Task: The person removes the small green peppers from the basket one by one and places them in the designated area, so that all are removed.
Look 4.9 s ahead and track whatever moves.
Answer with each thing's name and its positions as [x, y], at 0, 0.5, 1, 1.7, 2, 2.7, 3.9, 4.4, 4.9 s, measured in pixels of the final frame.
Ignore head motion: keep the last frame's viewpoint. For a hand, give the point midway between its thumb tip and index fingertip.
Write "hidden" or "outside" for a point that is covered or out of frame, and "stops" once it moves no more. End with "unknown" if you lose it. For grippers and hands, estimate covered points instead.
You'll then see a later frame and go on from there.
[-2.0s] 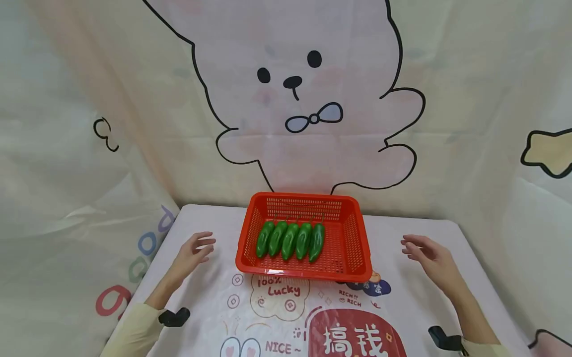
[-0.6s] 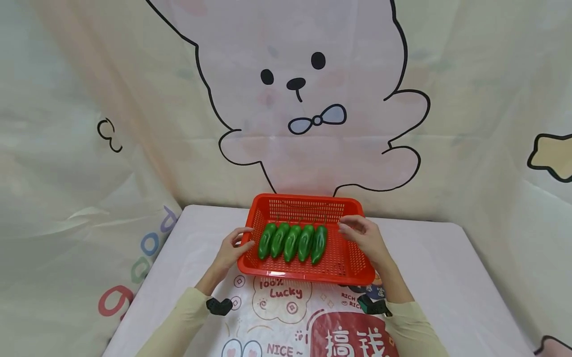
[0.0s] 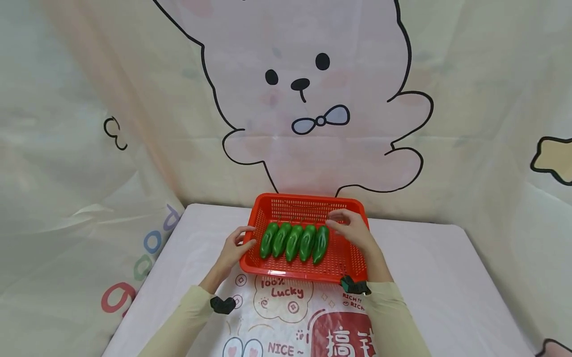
small green pepper: [321, 244] [321, 244] [321, 244] [321, 244] [321, 246] [321, 246] [321, 229] [329, 220] [343, 217]
right hand: [332, 220] [331, 218] [328, 219] [325, 225] [324, 228] [323, 232] [326, 214] [337, 203] [352, 200]

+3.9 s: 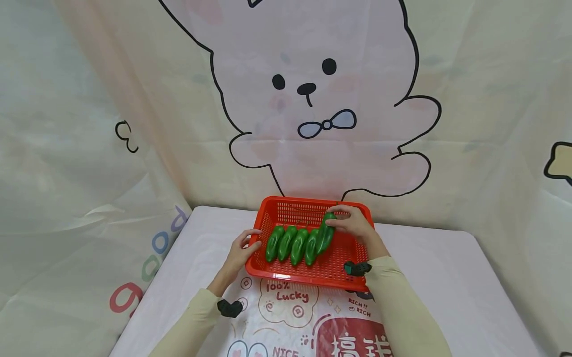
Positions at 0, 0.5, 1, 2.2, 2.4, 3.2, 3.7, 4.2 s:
small green pepper: [326, 233] [334, 224] [349, 221] [394, 230] [397, 232] [392, 252] stops
right hand: [331, 218] [343, 207] [358, 203] [405, 213] [407, 216] [399, 235] stops

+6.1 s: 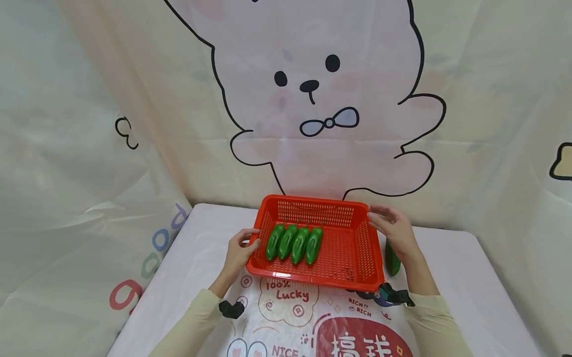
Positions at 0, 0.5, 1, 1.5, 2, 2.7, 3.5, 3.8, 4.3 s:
right hand: [376, 212] [354, 208] [333, 214] [325, 219] [326, 218] [323, 220] [321, 228] [317, 230] [317, 234]

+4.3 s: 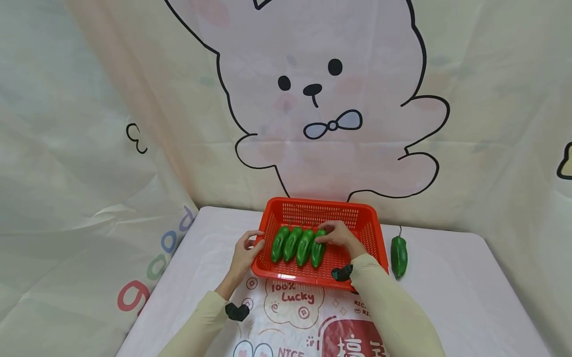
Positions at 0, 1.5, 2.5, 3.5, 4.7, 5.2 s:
small green pepper: [318, 249] [317, 228] [340, 211] [374, 217] [415, 237] [420, 250]
right hand: [321, 236] [322, 214] [347, 197] [383, 201] [423, 224] [427, 237]

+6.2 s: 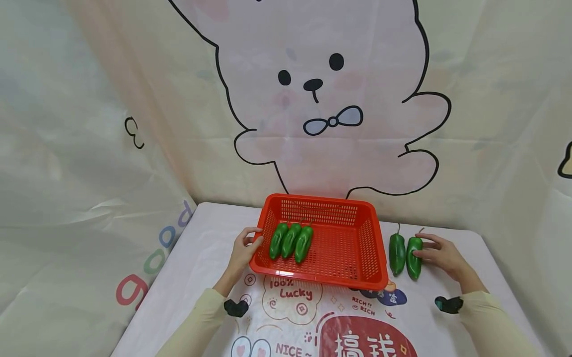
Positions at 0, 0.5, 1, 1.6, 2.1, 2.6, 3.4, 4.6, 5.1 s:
right hand: [421, 245] [422, 245] [428, 240] [420, 226] [406, 225] [391, 218] [359, 213] [327, 222] [320, 222]

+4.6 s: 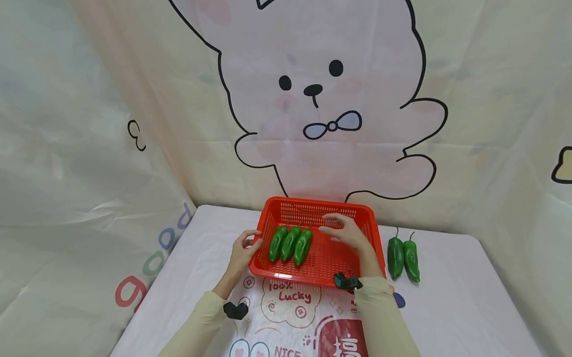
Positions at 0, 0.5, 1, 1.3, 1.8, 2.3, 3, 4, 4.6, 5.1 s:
small green pepper: [302, 248] [302, 248] [302, 248] [302, 248] [302, 249] [302, 250] [303, 250] [302, 249] [299, 239] [299, 229]
right hand: [326, 225] [319, 225] [316, 232] [316, 234] [309, 236] [306, 237] [306, 236] [305, 235] [302, 226] [304, 215]

